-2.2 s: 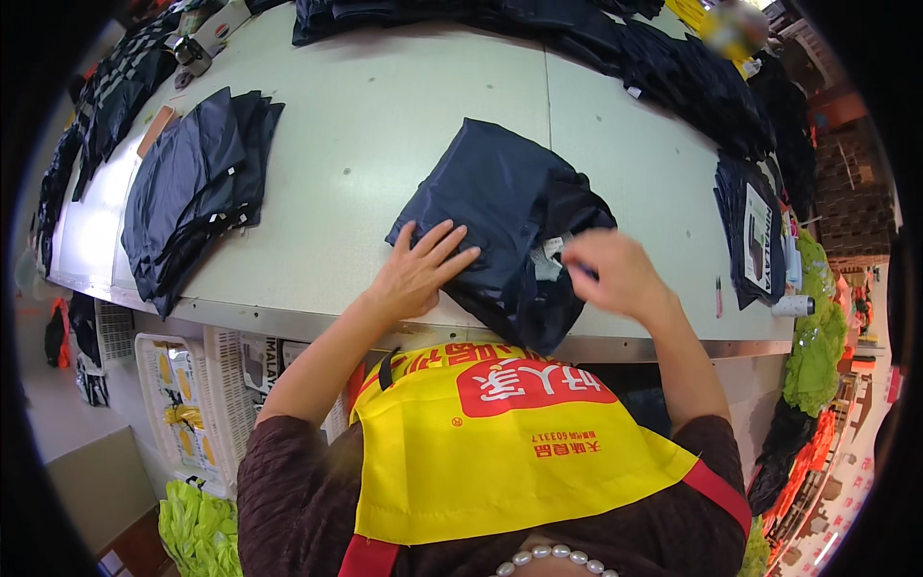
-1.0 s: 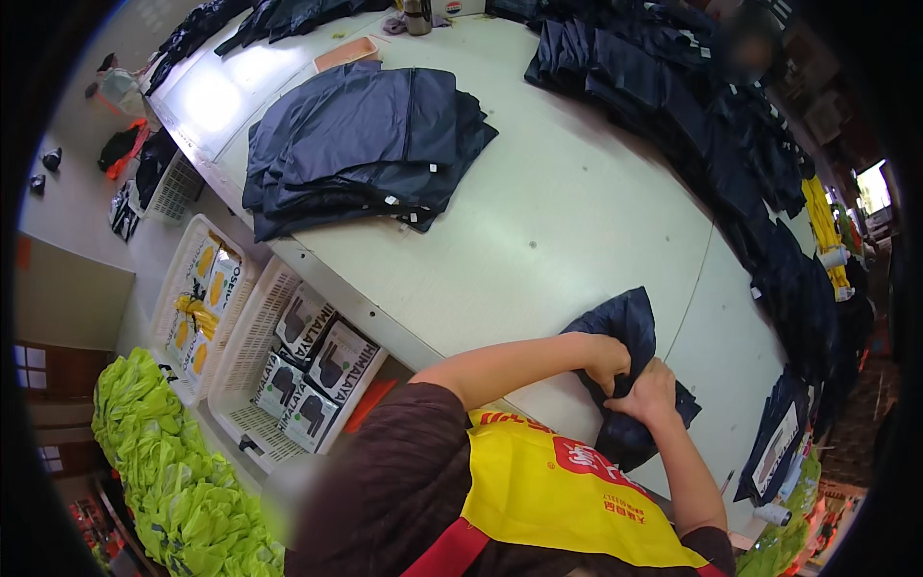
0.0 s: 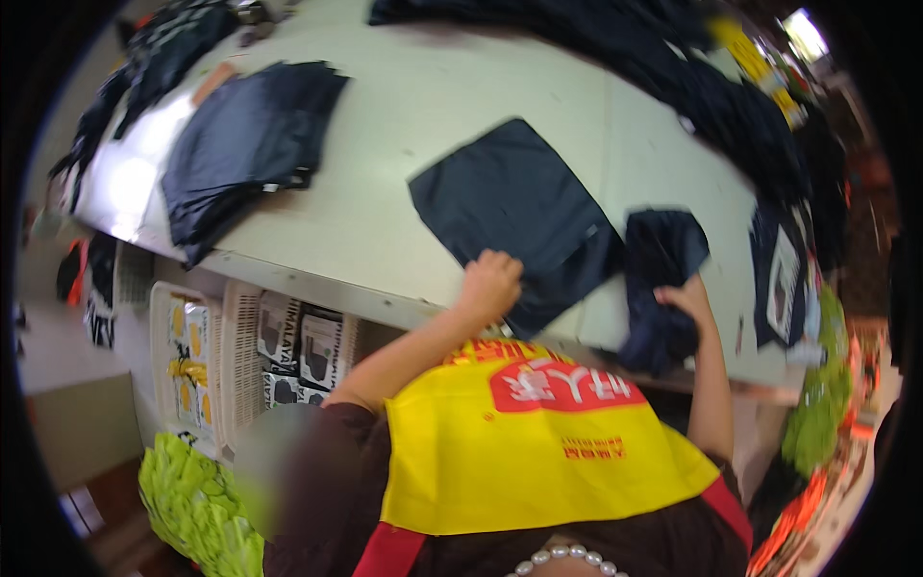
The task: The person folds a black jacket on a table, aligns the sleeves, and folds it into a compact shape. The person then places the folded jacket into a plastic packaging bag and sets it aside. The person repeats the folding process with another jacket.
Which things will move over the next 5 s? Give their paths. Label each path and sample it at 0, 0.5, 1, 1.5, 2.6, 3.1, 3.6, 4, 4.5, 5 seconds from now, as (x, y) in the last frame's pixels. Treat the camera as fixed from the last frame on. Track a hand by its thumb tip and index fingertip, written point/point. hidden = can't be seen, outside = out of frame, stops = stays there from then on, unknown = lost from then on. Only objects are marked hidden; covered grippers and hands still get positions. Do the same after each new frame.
folded dark navy jacket: (663, 286) (575, 324) (595, 319) (594, 305) (599, 271) (567, 253) (542, 260) (539, 258) (543, 274) (536, 287)
navy packaging bag with printed Himalaya front: (516, 219) (535, 196) (543, 182) (598, 164) (629, 213) (591, 188) (583, 188) (582, 185) (567, 187) (565, 187)
left hand: (514, 277)/(510, 273) (531, 240)/(529, 238) (576, 288)/(587, 280) (541, 291)/(542, 275) (563, 301)/(561, 307) (527, 279)/(528, 289) (465, 215)/(467, 216) (538, 216)/(530, 210) (525, 241)/(531, 225) (587, 264)/(591, 260)
right hand: (662, 296)/(680, 261) (598, 335)/(598, 298) (584, 259)/(586, 226) (593, 235)/(578, 235) (575, 306)/(625, 243) (572, 259)/(562, 229) (542, 290)/(540, 248) (531, 283)/(531, 237) (562, 294)/(564, 254) (567, 282)/(563, 279)

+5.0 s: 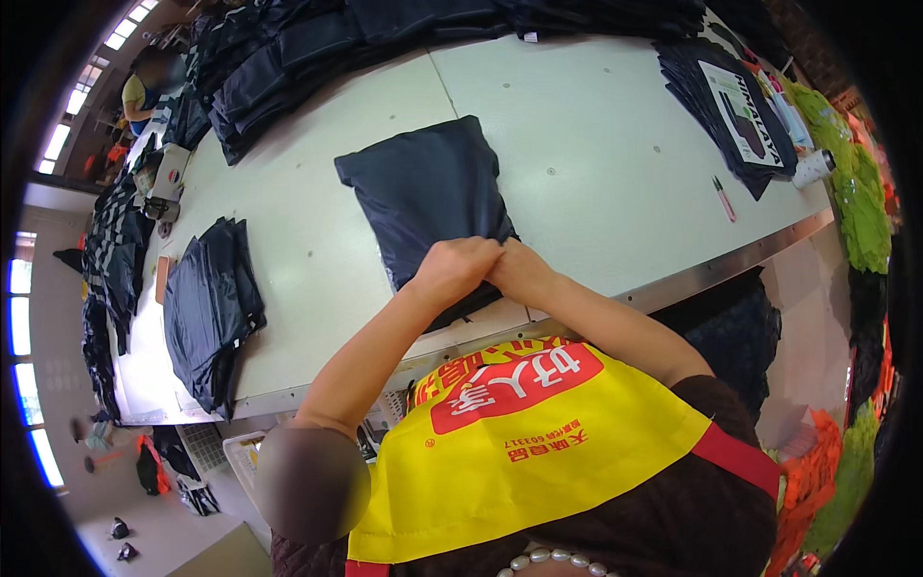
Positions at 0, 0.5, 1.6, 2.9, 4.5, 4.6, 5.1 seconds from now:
folded dark navy jacket: (469, 296) (479, 285) (486, 287) hidden hidden hidden hidden
navy packaging bag with printed Himalaya front: (427, 199) (422, 198) (427, 205) (449, 211) (445, 204) (446, 206) (443, 219)
left hand: (488, 252)/(487, 248) (459, 230)/(455, 216) (454, 272)/(450, 242) (453, 317)/(450, 310) (539, 275)/(538, 271) (527, 280)/(522, 279) (492, 294)/(477, 286)
right hand: (494, 274)/(489, 273) (457, 256)/(462, 255) (413, 231)/(410, 217) (496, 268)/(450, 244) (470, 262)/(432, 257) (468, 263)/(444, 245) (516, 243)/(467, 194)

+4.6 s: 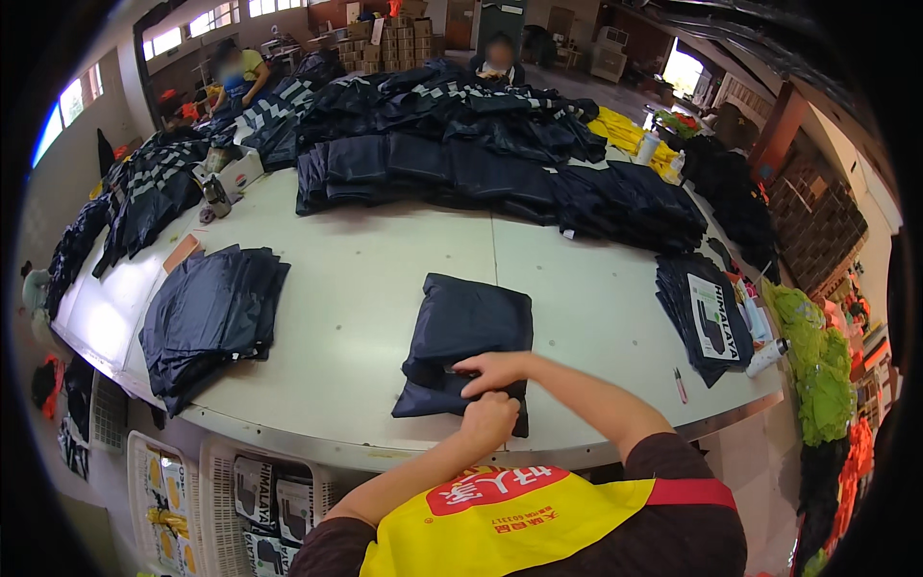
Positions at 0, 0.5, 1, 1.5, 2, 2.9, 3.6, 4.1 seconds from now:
navy packaging bag with printed Himalaya front: (469, 339) (469, 341) (468, 348) (462, 358) (462, 361) (470, 363) (472, 371) (481, 380)
left hand: (512, 412)/(508, 411) (481, 416)/(470, 407) (412, 421)/(406, 406) (448, 422)/(430, 416) (496, 406)/(487, 400) (505, 404)/(494, 402) (421, 387)/(425, 393) (449, 388)/(450, 392)
right hand: (470, 387)/(452, 369) (506, 386)/(483, 337) (413, 399)/(407, 394) (491, 408)/(495, 394) (510, 399)/(516, 393) (541, 396)/(541, 399) (494, 406)/(503, 408) (514, 448)/(503, 409)

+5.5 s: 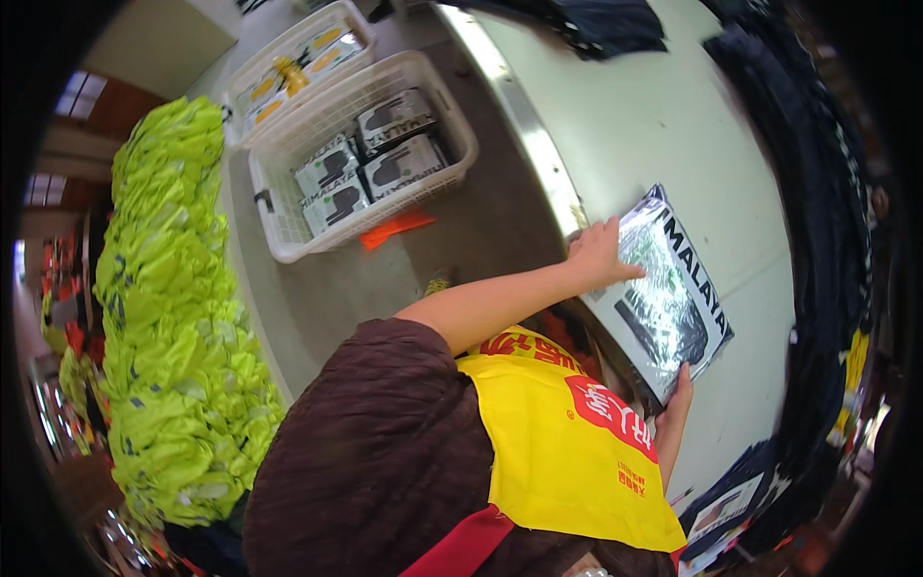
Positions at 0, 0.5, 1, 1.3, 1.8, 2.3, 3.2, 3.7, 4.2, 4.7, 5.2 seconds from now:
navy packaging bag with printed Himalaya front: (660, 291) (432, 166) (416, 147) (416, 147) hidden hidden hidden hidden hidden hidden hidden
dark navy hooded jacket: hidden hidden hidden hidden (508, 502) (516, 495) (547, 564) (609, 387) (632, 320) (597, 243) (509, 194)
left hand: (634, 274)/(608, 223) (340, 149)/(337, 152) (452, 216)/(488, 223) (398, 553)/(475, 546) outside (479, 440)/(477, 433) (503, 510)/(523, 530) (624, 339)/(634, 348) (601, 192)/(607, 226) (673, 221)/(696, 249) (521, 119)/(573, 116)
right hand: (684, 364)/(674, 356) (449, 154)/(464, 146) (489, 264)/(504, 252) (504, 369)/(517, 367) (439, 443)/(446, 441) (478, 503)/(468, 507) (576, 563)/(593, 541) (578, 428)/(632, 423) (748, 408)/(739, 386) (722, 162)/(792, 150) (493, 304)/(517, 280)

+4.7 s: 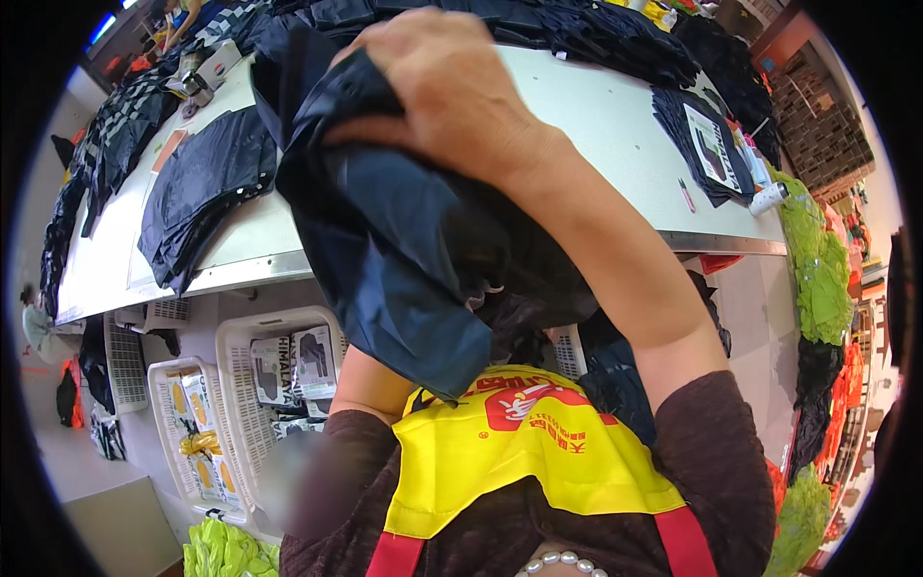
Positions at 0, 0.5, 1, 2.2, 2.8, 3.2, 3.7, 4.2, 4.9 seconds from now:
dark navy hooded jacket: (418, 238) (358, 299) (598, 268) (515, 160) (510, 133) (512, 146) (525, 134) (511, 160) (526, 154)
left hand: (417, 167)/(446, 151) (303, 268)/(313, 225) (275, 361)/(248, 296) (383, 213)/(370, 186) (476, 148)/(478, 177) (493, 190)/(495, 216) (439, 148)/(449, 113) (419, 117)/(421, 111) (510, 197)/(516, 187)
right hand: (360, 133)/(361, 69) (454, 340)/(439, 313) (773, 237)/(747, 192) (570, 197)/(572, 165) (526, 154)/(522, 146) (495, 180)/(494, 186) (577, 171)/(558, 152) (600, 151)/(612, 161) (582, 153)/(593, 164)

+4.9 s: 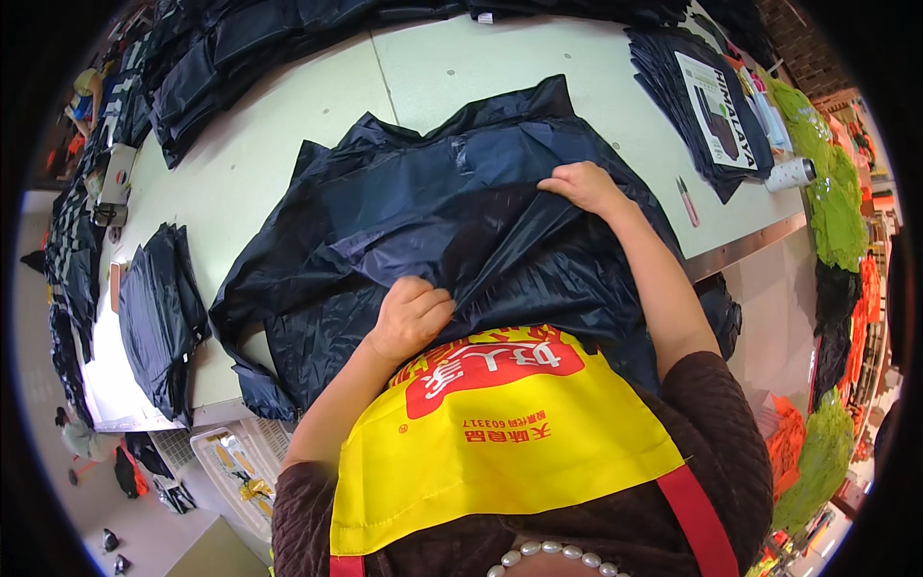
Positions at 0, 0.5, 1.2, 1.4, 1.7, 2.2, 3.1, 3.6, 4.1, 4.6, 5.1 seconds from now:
dark navy hooded jacket: (454, 245) (468, 234) (466, 226) (464, 227) (467, 227) (438, 240) (425, 248) (444, 234) (449, 235) (453, 248) (453, 249)
left hand: (446, 311)/(449, 299) (482, 281)/(486, 244) (498, 300)/(504, 234) (505, 266)/(508, 219) (524, 260)/(531, 207) (552, 247)/(546, 209) (346, 230)/(331, 237) (482, 189)/(474, 179) (472, 242)/(467, 220) (482, 240)/(475, 228) (464, 221)/(458, 206)
right hand: (543, 187)/(561, 190) (600, 147)/(605, 147) (619, 141)/(623, 149) (596, 169)/(603, 184) (598, 159)/(600, 143) (489, 174)/(493, 151) (457, 255)/(470, 203) (466, 267)/(467, 217) (515, 231)/(520, 229) (507, 231)/(511, 227) (502, 226)/(494, 197)

